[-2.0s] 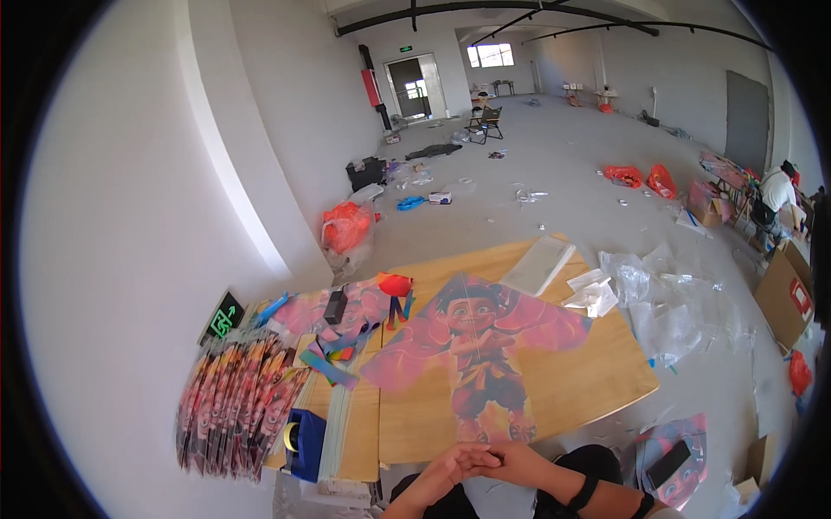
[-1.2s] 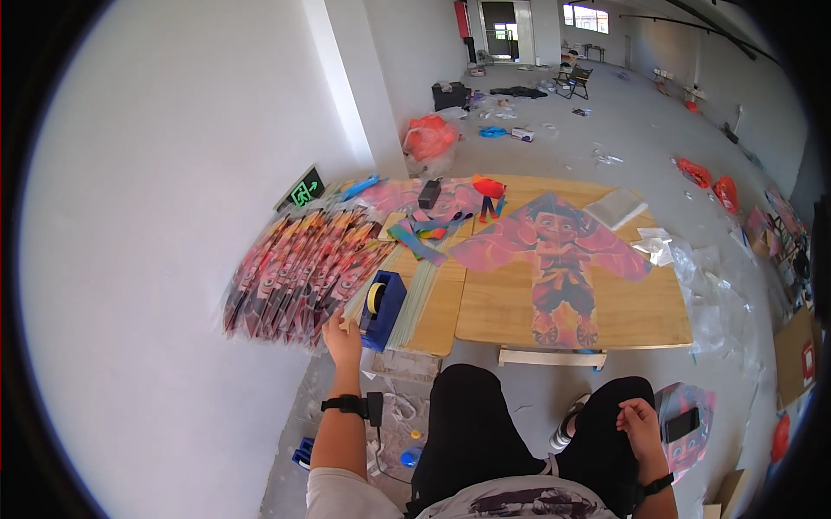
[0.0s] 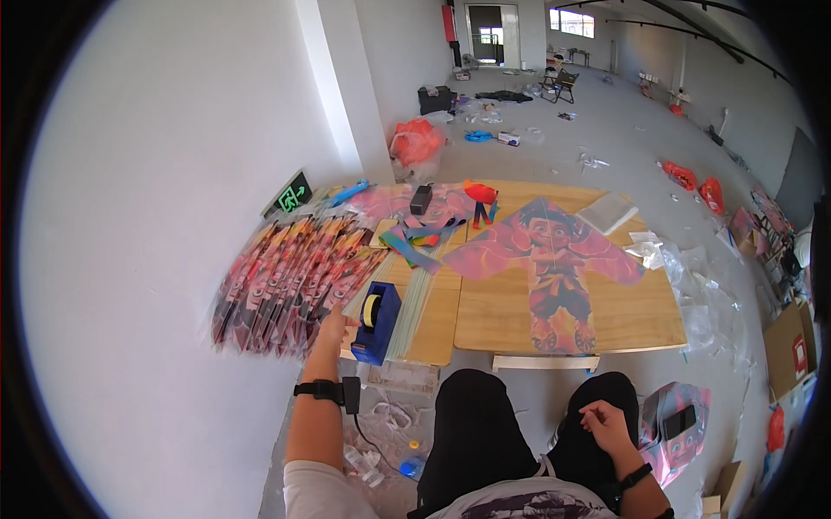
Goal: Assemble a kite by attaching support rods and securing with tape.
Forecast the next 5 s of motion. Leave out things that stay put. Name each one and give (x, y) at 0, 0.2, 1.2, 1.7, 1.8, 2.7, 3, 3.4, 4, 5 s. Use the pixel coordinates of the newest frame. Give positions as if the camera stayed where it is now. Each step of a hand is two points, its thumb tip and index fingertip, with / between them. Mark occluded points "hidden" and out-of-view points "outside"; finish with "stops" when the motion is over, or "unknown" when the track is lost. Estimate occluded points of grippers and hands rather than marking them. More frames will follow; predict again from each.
long strip of clear tape: hidden hidden (361, 325) (331, 365) (329, 382) (330, 422) (330, 421) (332, 422) (370, 397) (640, 351)
left hand: (336, 301)/(354, 324) (330, 323)/(350, 345) (322, 327)/(354, 337) (297, 382)/(333, 405) (286, 410)/(326, 430) (297, 488)/(312, 492) (297, 490)/(311, 494) (306, 495)/(325, 499) (364, 466)/(389, 475) (644, 358)/(658, 321)
right hand: (589, 413)/(584, 412) (586, 414)/(581, 413) (585, 416)/(580, 415) (565, 419)/(563, 417) (539, 412)/(536, 410) (358, 338)/(358, 346) (357, 340)/(358, 346) (360, 346)/(362, 352) (399, 306)/(376, 307) (672, 363)/(657, 348)

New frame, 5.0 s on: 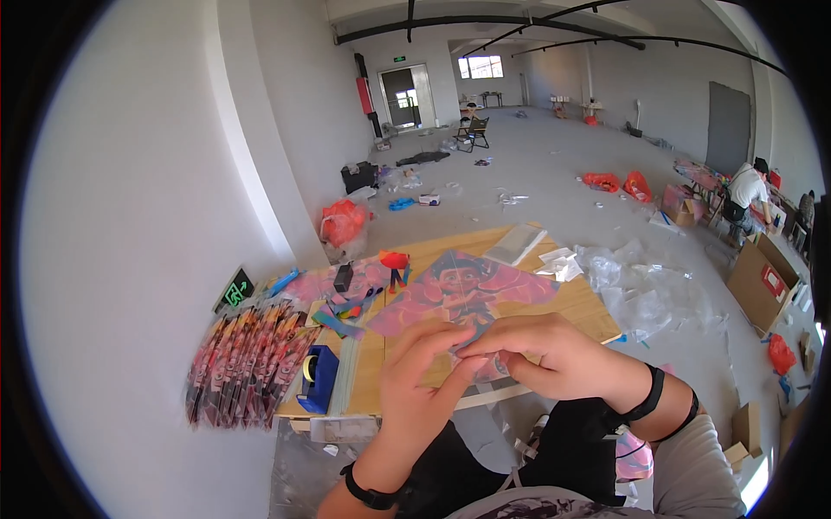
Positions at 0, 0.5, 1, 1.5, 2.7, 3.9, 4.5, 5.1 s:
long strip of clear tape: (461, 356) (487, 353) (461, 339) (440, 326) (462, 271) (458, 287) stops
left hand: (477, 362)/(467, 329) (485, 356)/(482, 349) (446, 318)/(441, 305) (413, 294)/(406, 282) (440, 191)/(434, 178) (443, 251)/(439, 251) stops
right hand: (512, 360)/(471, 349) (504, 347)/(478, 346) (495, 441)/(480, 415) (489, 439)/(481, 432) (512, 399)/(512, 388) (483, 325)/(470, 324) (484, 316)/(468, 318) (484, 314)/(468, 316)

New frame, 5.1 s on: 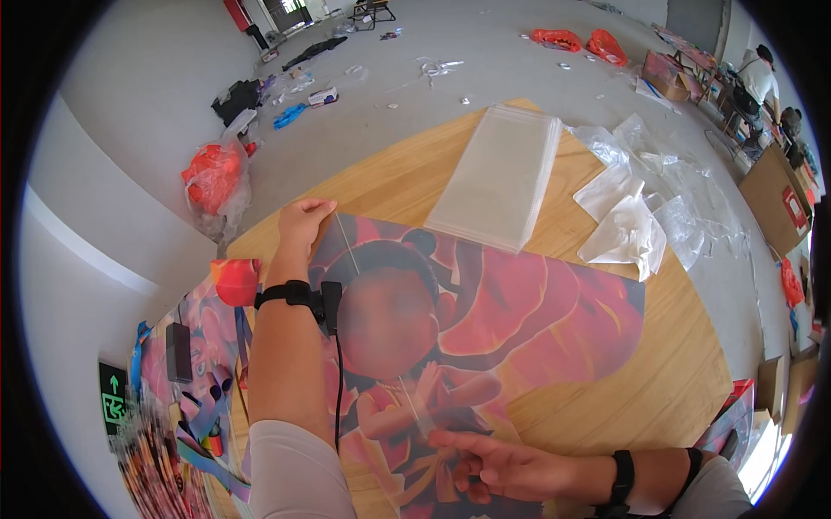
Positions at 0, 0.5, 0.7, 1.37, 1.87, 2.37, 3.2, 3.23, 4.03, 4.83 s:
long strip of clear tape: (383, 324) (382, 324) (383, 323) (379, 324) (378, 331) (382, 338) (379, 340) stops
left hand: (333, 204)/(330, 207) (331, 205)/(323, 205) (333, 207)/(317, 196) (273, 204)/(268, 191) (403, 451)/(404, 436) (428, 415)/(420, 385) (434, 416)/(421, 387) (435, 416)/(421, 388) (437, 417)/(427, 382) (439, 418)/(424, 390)
right hand: (483, 471)/(436, 441) (482, 470)/(435, 439) (480, 470)/(435, 439) (474, 459)/(431, 417) (480, 433)/(462, 407) (500, 410)/(472, 399) (485, 440)/(444, 404) (485, 439)/(444, 405) (478, 443)/(445, 397) (483, 434)/(442, 401)

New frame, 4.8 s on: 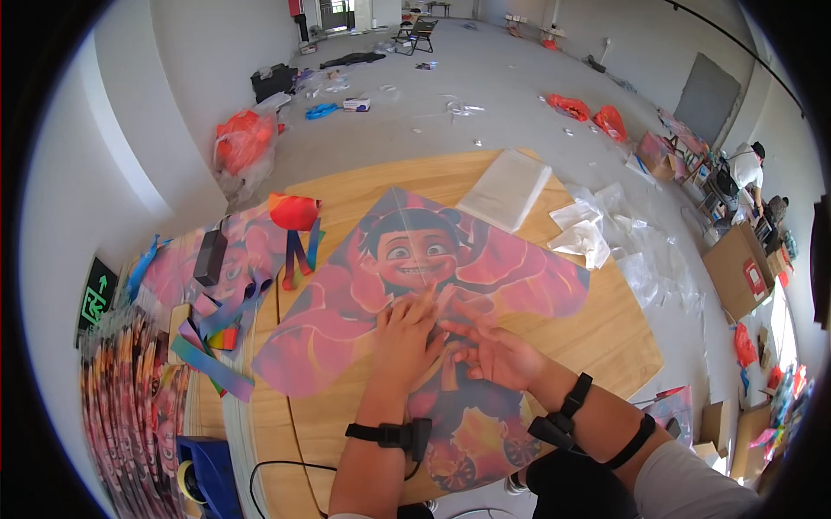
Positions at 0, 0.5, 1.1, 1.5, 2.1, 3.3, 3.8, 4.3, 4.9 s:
right hand: (484, 326)/(453, 312) (488, 322)/(445, 320) (480, 318)/(439, 317) (482, 317)/(439, 318) (479, 316)/(439, 316) (481, 319)/(442, 318) (478, 320)/(440, 316) (471, 319)/(446, 315) (467, 325)/(449, 325)

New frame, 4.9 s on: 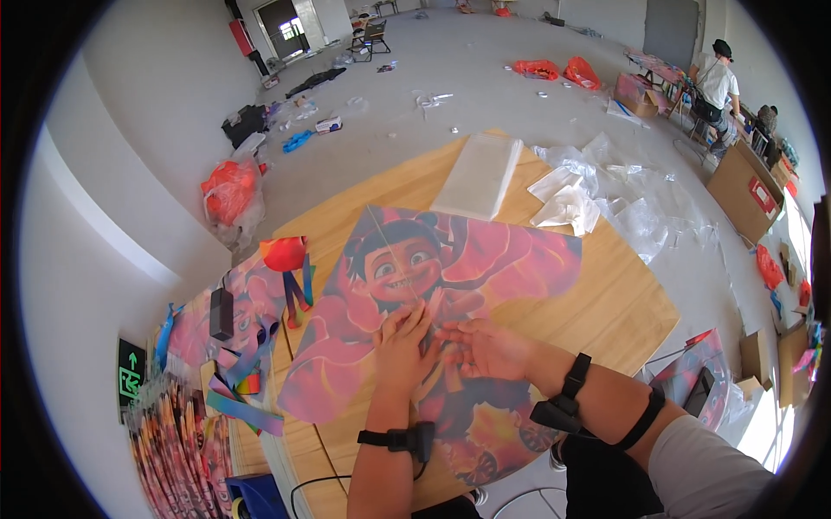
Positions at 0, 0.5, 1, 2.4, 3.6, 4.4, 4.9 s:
left hand: (436, 343)/(429, 311) (440, 343)/(432, 314) (439, 344)/(436, 321) (473, 360)/(448, 340) (479, 360)/(452, 340) (447, 361)/(442, 355) (435, 348)/(435, 344)
right hand: (462, 325)/(447, 328) (465, 340)/(457, 345) (478, 347)/(469, 335) (464, 311)/(446, 298) (399, 271)/(397, 240) (438, 333)/(428, 296) (464, 376)/(445, 337)

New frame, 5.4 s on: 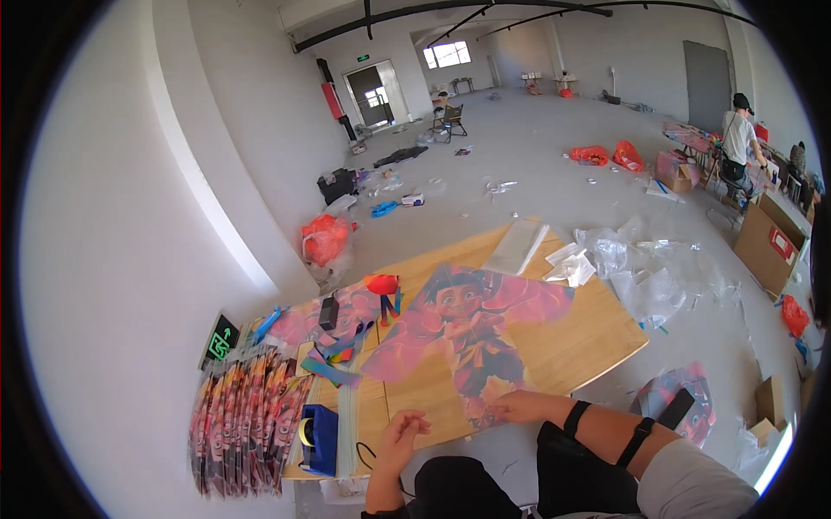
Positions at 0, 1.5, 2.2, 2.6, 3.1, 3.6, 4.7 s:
short piece of clear tape: hidden hidden (306, 463) (305, 464) (303, 466) (305, 475) (488, 458)
left hand: (416, 422)/(421, 415) (291, 441)/(304, 449) (312, 472)/(315, 476) (306, 474)/(309, 473) (303, 476)/(309, 476) (315, 481)/(314, 482) (472, 459)/(482, 448)
right hand: (504, 416)/(490, 410) (566, 422)/(553, 421) (560, 425)/(552, 423) (563, 425)/(555, 422) (562, 426)/(554, 423) (558, 427)/(549, 424) (497, 470)/(498, 467)

